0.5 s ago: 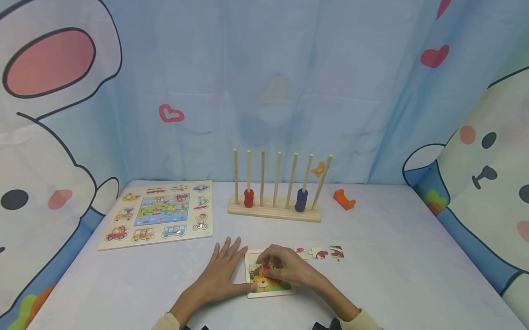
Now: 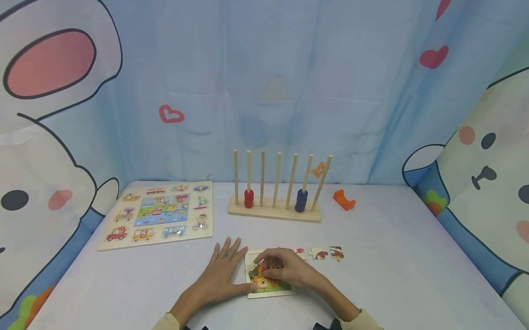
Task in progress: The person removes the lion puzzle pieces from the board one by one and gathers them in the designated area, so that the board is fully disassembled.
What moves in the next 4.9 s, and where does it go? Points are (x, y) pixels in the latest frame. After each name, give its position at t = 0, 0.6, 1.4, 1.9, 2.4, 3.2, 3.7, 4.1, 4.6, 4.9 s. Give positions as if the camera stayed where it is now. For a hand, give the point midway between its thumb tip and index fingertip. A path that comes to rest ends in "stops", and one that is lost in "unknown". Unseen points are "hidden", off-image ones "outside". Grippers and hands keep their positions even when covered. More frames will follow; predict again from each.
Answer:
green and orange puzzle piece: (257, 270) (258, 270) (293, 261) (303, 272) (306, 272) (306, 272) (306, 272) (304, 274) hidden hidden
right hand: (274, 265) (275, 263) (308, 254) (321, 266) (322, 266) (324, 265) (322, 264) (300, 259) (287, 267) (287, 266)

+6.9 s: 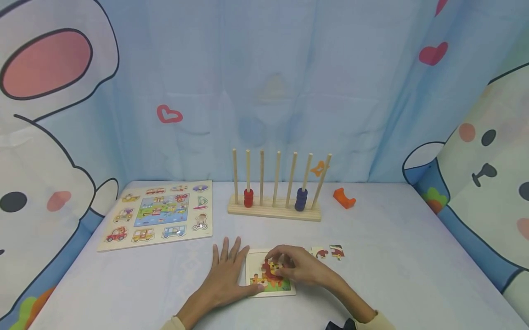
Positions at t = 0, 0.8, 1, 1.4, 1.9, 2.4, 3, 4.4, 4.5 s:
red-brown lion mane puzzle piece: (269, 268) (269, 269) (269, 269) (269, 269) (270, 268) (282, 257) (312, 260) (325, 270) (325, 270)
right hand: (284, 263) (284, 263) (283, 261) (283, 262) (283, 261) (296, 250) (325, 251) (339, 261) (339, 261)

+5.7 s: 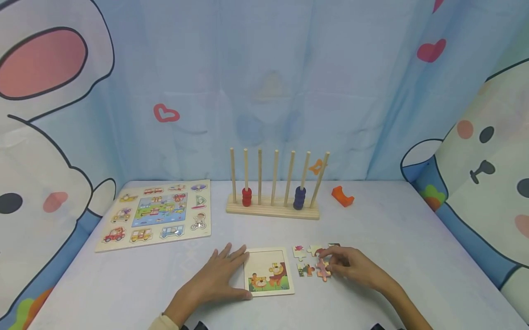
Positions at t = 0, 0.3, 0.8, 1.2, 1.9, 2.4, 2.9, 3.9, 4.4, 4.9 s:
right hand: (334, 259) (334, 259) (333, 258) (308, 254) (289, 266) stops

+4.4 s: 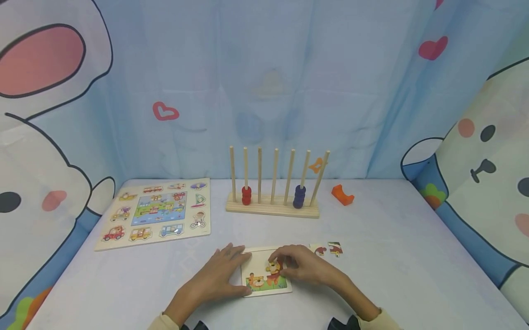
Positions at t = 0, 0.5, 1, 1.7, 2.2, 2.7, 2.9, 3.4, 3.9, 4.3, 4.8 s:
lion face puzzle piece: (274, 267) (276, 266) (279, 261) (314, 257) (336, 264) (342, 267) stops
right hand: (288, 265) (288, 265) (293, 259) (328, 255) (347, 260) (353, 265) (352, 265) (352, 265) (335, 256) (301, 260) (278, 273)

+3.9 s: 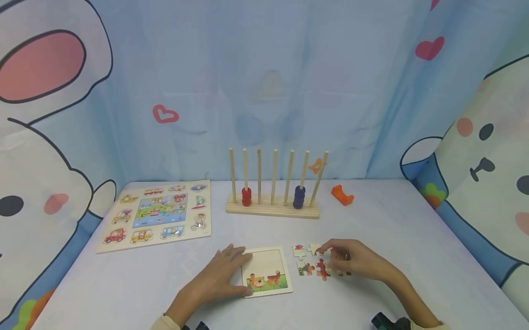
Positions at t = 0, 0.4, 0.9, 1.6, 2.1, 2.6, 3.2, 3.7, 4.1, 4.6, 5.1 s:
right hand: (335, 256) (301, 260) (278, 274) (272, 276) (272, 276) (271, 276) (272, 278) (272, 276) stops

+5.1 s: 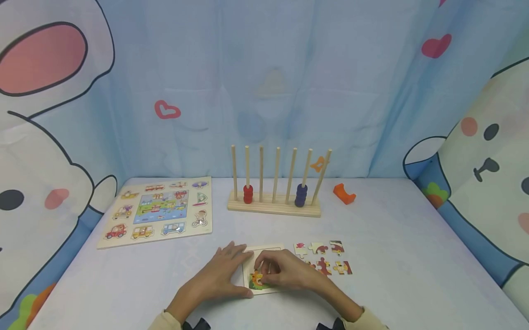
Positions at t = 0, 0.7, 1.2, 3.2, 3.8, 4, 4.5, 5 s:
lion cub and grass corner puzzle piece: (257, 280) (261, 279) (260, 279) (312, 288) stops
right hand: (273, 271) (276, 270) (275, 269) (325, 276) (325, 276) (325, 275) (297, 267) (286, 271)

